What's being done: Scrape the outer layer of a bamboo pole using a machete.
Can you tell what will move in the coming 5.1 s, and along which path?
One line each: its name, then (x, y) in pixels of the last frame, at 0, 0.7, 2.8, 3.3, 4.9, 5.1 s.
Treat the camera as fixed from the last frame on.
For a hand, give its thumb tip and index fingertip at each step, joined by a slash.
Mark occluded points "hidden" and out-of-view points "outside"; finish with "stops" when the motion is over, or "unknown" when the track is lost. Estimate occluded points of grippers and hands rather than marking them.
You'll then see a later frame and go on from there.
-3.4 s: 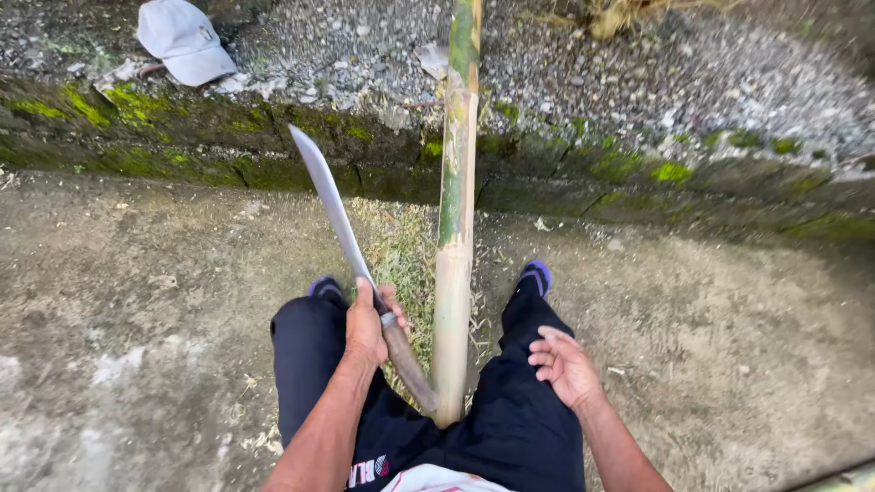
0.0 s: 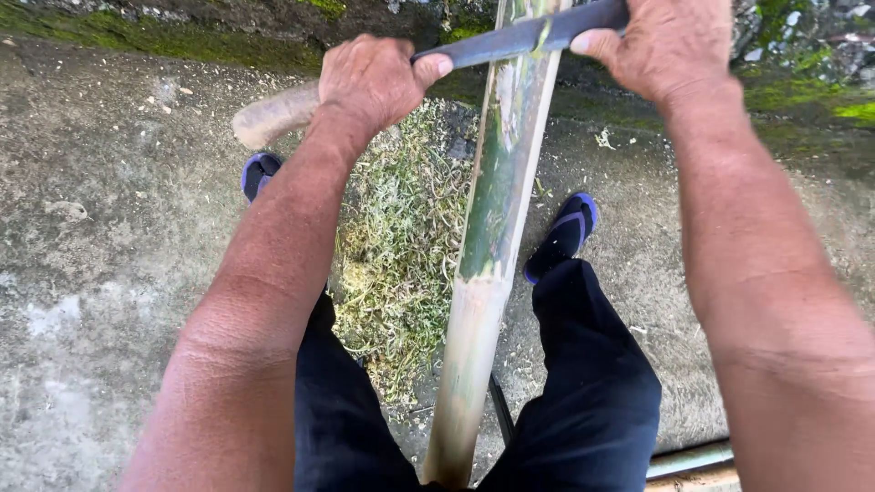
machete with wooden handle: (462, 55) (418, 267) (467, 59) (422, 279) outside outside
left hand: (451, 61)/(407, 78) (411, 279)/(376, 279) (459, 67)/(417, 75) (415, 294)/(377, 294) outside outside

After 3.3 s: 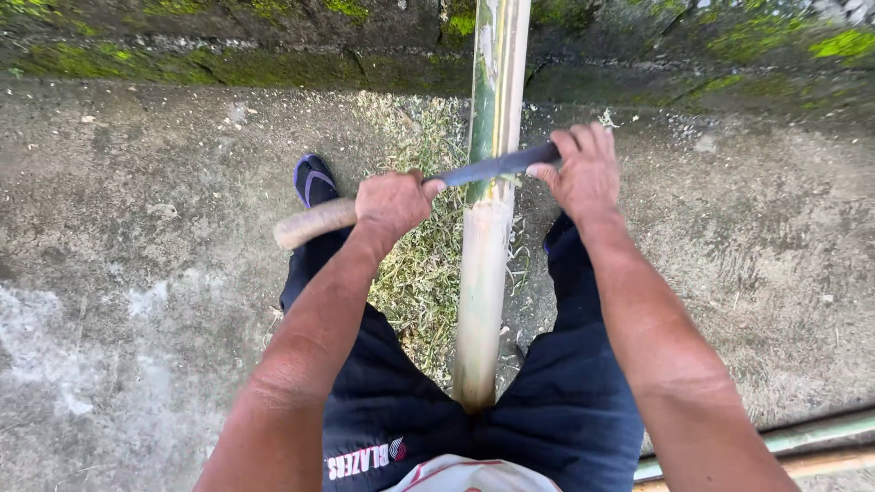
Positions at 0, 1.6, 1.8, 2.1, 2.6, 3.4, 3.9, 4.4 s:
machete with wooden handle: (448, 179) outside outside (455, 37) outside outside (450, 63) (455, 20)
left hand: (443, 181)/(414, 194) outside outside (449, 31)/(418, 60) outside outside (436, 66)/(408, 95) (442, 26)/(406, 55)

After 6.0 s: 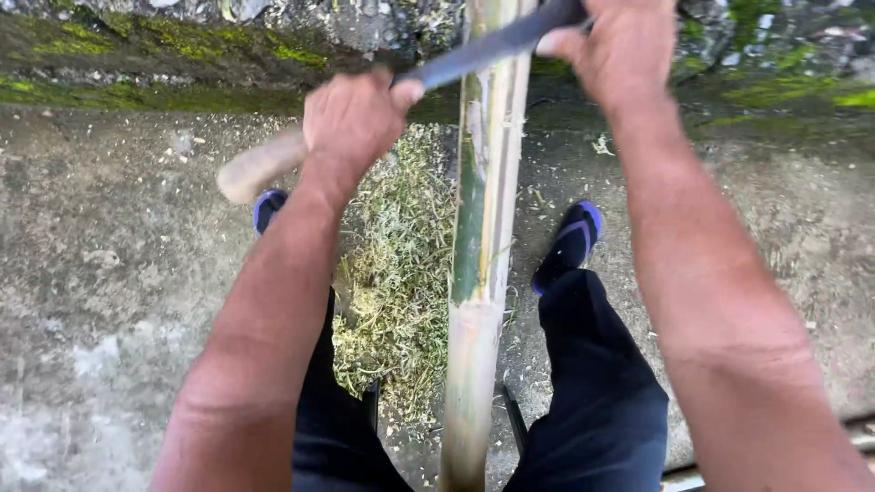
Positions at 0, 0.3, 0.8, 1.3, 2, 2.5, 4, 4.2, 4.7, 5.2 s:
machete with wooden handle: (435, 75) (430, 254) (446, 203) (442, 286) (440, 255) (437, 315) (462, 317) (432, 277) (442, 304) (446, 321)
left hand: (418, 87)/(384, 105) (421, 258)/(386, 265) (434, 223)/(400, 227) (427, 283)/(399, 282) (420, 278)/(393, 280) (423, 308)/(392, 304) (441, 323)/(421, 313) (427, 306)/(412, 315) (443, 333)/(413, 322) (447, 346)/(406, 336)

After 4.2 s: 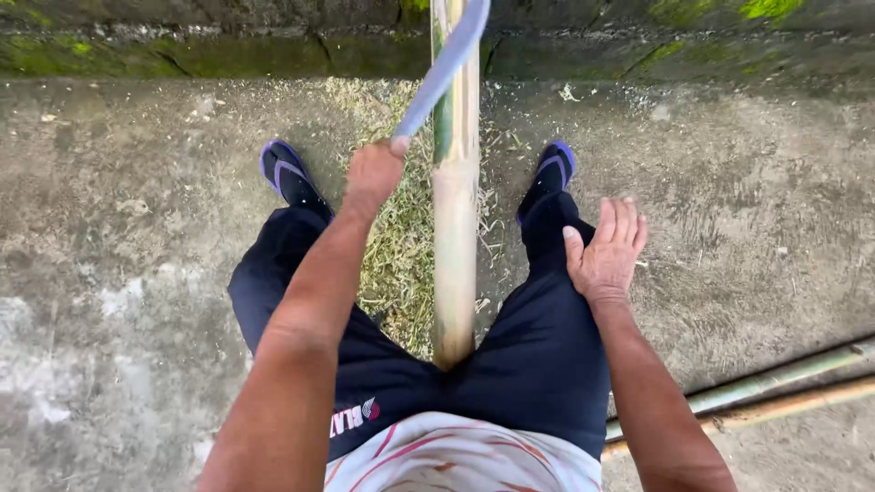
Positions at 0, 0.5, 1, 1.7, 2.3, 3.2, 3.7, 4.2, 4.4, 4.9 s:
machete with wooden handle: (407, 130) (415, 141) (418, 146) (434, 188) (280, 176) (316, 191) (322, 185) (379, 44) outside outside
left hand: (404, 151)/(394, 173) (417, 160)/(394, 166) (419, 160)/(387, 169) (423, 192)/(401, 198) (297, 186)/(306, 209) (329, 193)/(330, 200) (335, 181)/(335, 197) (369, 53)/(365, 80) outside outside
right hand: (567, 230)/(606, 200) (571, 227)/(612, 200) (567, 225)/(608, 196) (557, 224)/(594, 193) (539, 223)/(547, 210) (485, 246)/(497, 232) (482, 233)/(493, 220) outside outside outside

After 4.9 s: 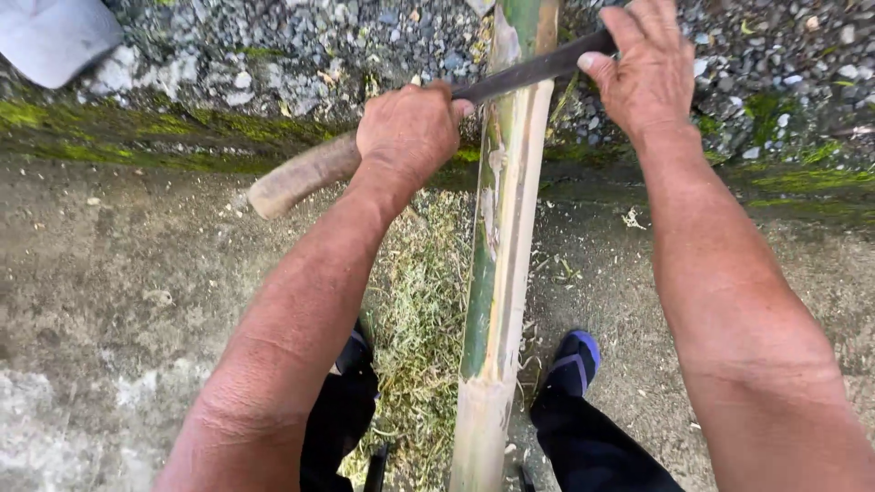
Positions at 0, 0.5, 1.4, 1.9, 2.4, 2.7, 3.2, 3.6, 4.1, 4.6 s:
machete with wooden handle: (468, 96) (446, 174) (403, 414) (445, 237) (464, 125) (453, 268) (443, 339) (446, 115) (436, 116) (428, 137)
left hand: (470, 103)/(441, 110) (446, 190)/(418, 193) (398, 430)/(374, 425) (435, 249)/(406, 257) (461, 131)/(430, 133) (447, 282)/(414, 286) (438, 346)/(407, 347) (441, 134)/(406, 141) (432, 134)/(399, 143) (426, 144)/(392, 153)
right hand: (585, 63)/(608, 9) (560, 139)/(580, 91) (509, 388)/(529, 345) (554, 209)/(578, 167) unknown

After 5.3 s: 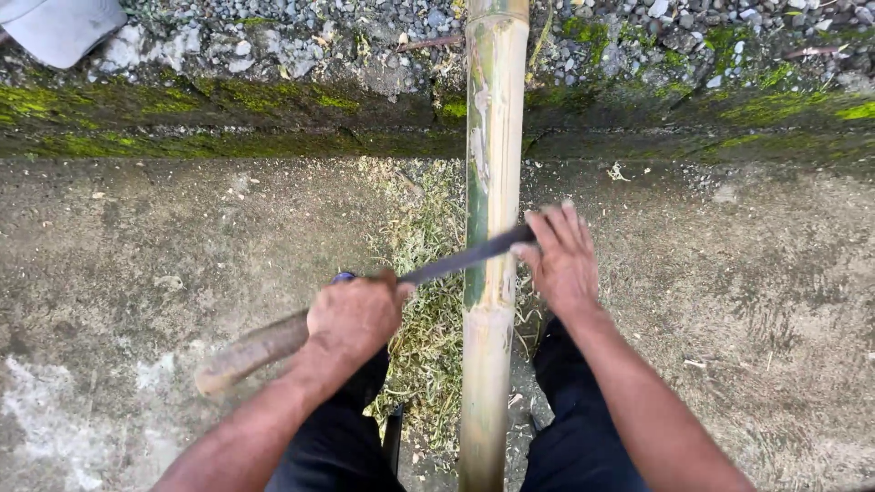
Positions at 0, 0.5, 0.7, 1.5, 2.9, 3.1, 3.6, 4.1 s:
machete with wooden handle: (407, 280) (412, 106) (406, 124) (396, 246) (408, 52) (408, 110) (411, 176) (412, 315)
left hand: (410, 279)/(380, 294) (411, 111)/(377, 126) (408, 124)/(372, 142) (398, 252)/(367, 265) (405, 61)/(373, 71) (404, 121)/(373, 137) (409, 186)/(385, 189) (407, 317)/(382, 321)
right hand: (513, 241)/(527, 209) (523, 70)/(531, 36) (520, 91)/(530, 53) (514, 205)/(523, 176) (527, 20)/outside (525, 67)/(530, 23) (521, 145)/(530, 108) (524, 280)/(534, 254)

